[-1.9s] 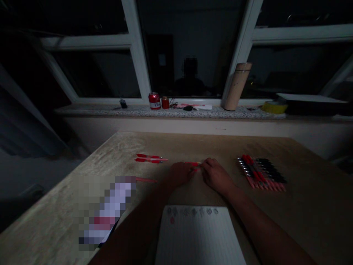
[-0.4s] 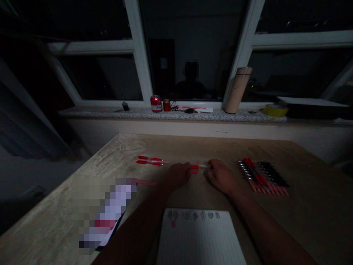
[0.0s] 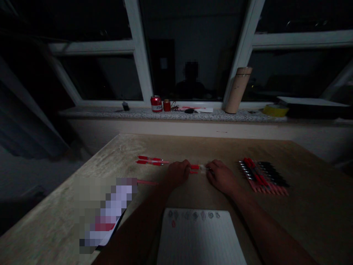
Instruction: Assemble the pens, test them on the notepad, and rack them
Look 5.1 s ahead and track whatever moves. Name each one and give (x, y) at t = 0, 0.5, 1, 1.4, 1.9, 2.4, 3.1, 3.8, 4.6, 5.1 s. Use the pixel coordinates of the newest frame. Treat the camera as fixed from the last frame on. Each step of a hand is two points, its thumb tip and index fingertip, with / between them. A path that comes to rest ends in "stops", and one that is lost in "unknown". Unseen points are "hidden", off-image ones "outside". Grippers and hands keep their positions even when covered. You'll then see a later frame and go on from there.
left hand: (189, 167)/(188, 168) (186, 165)/(186, 170) (166, 152)/(171, 149) (168, 152)/(172, 149) (169, 152)/(174, 149) (192, 171)/(193, 167) (195, 172)/(198, 170) (198, 173)/(199, 171) (197, 171)/(196, 169) (196, 171)/(197, 168)
right hand: (210, 172)/(207, 169) (211, 172)/(207, 167) (241, 155)/(230, 152) (242, 155)/(231, 153) (240, 155)/(229, 155) (209, 170)/(207, 170) (205, 173)/(203, 173) (203, 173)/(201, 173) (207, 172)/(208, 172) (204, 173)/(202, 171)

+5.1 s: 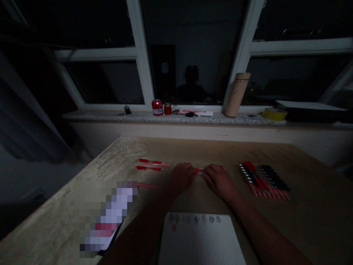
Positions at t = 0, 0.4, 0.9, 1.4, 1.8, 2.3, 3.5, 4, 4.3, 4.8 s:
red pen clip cap: hidden hidden (208, 168) (208, 172) (194, 173) (192, 168) (196, 176) hidden hidden hidden
left hand: (197, 174)/(198, 171) (197, 173)/(199, 171) (193, 169)/(194, 165) (194, 170)/(195, 166) (199, 172)/(198, 167) (194, 169)/(194, 166) (198, 177)/(201, 172) stops
right hand: (204, 176)/(203, 174) (203, 176)/(201, 174) (208, 170)/(205, 166) (212, 167)/(213, 159) (208, 167)/(208, 160) (208, 172)/(207, 172) (207, 161)/(205, 159) (206, 161)/(204, 158) (205, 162)/(203, 160) (204, 164)/(205, 162)

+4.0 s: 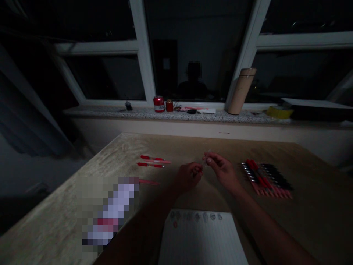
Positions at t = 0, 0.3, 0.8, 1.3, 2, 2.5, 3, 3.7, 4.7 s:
right hand: (208, 159)/(205, 156) (207, 160)/(205, 158) (206, 162)/(206, 160) (205, 164)/(207, 161) (206, 162)/(204, 161) (205, 163)/(204, 162) (204, 164)/(205, 164) (205, 163)/(204, 159) (205, 163)/(203, 163)

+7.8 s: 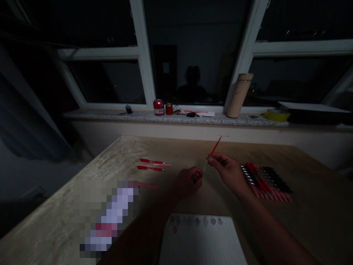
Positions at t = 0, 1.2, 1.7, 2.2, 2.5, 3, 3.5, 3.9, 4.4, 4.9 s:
red pen grip section: hidden (195, 171) (206, 158) (211, 151) (209, 153) (209, 154) (210, 155) (208, 156) (204, 162) (204, 162)
clear pen barrel: (205, 169) (191, 163) (198, 165) (203, 169) (202, 169) stops
red ink refill: (215, 148) (192, 155) (199, 160) (206, 163) (204, 164) (205, 165) (206, 165) (204, 166) hidden hidden
left hand: (201, 181)/(202, 178) (192, 171)/(191, 171) (197, 177)/(197, 175) (199, 181)/(201, 178) (199, 181)/(201, 178) (200, 181)/(201, 179) (199, 181)/(202, 178) (200, 181)/(202, 178) (199, 180)/(201, 176) (195, 173)/(198, 170)
right hand: (210, 160)/(209, 158) (199, 175)/(195, 173) (206, 161)/(204, 158) (211, 155)/(211, 151) (208, 158)/(208, 154) (208, 158)/(209, 155) (209, 158)/(210, 155) (208, 159)/(207, 157) (203, 166)/(204, 166) (203, 169)/(205, 169)

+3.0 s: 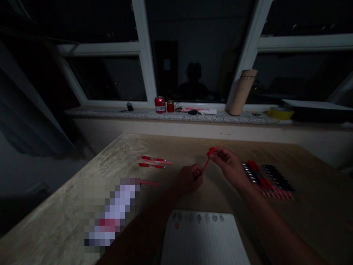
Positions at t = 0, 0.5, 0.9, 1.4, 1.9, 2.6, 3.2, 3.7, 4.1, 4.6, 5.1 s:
red pen grip section: (211, 152) (212, 152) (210, 154) (206, 160) (206, 159) (205, 162) stops
left hand: (201, 179)/(203, 176) (201, 178)/(203, 175) (201, 178)/(203, 175) (201, 177)/(202, 174) (197, 170)/(200, 168) (189, 168)/(190, 170) (191, 157)/(194, 158) (204, 152)/(203, 152) (205, 154)/(203, 154) (206, 156)/(204, 156) (205, 158)/(205, 157)
right hand: (211, 155)/(211, 152) (211, 155)/(212, 153) (210, 157)/(209, 155) (205, 164)/(206, 163) (205, 167)/(207, 167) (207, 169)/(207, 169) stops

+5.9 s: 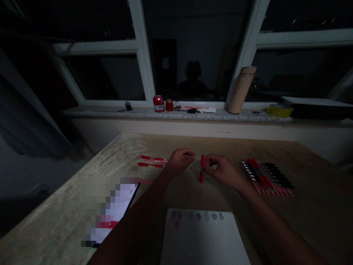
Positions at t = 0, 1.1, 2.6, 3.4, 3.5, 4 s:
small metal pen tip: (191, 167) (199, 150) (201, 154) (200, 151) stops
left hand: (195, 158)/(195, 157) (200, 151)/(200, 148) (203, 156)/(203, 154) (200, 153)/(203, 152) stops
right hand: (205, 168)/(204, 168) (204, 168)/(202, 168) (205, 169)/(204, 169) (204, 168)/(216, 160) (203, 168)/(216, 160) (202, 168)/(215, 164)

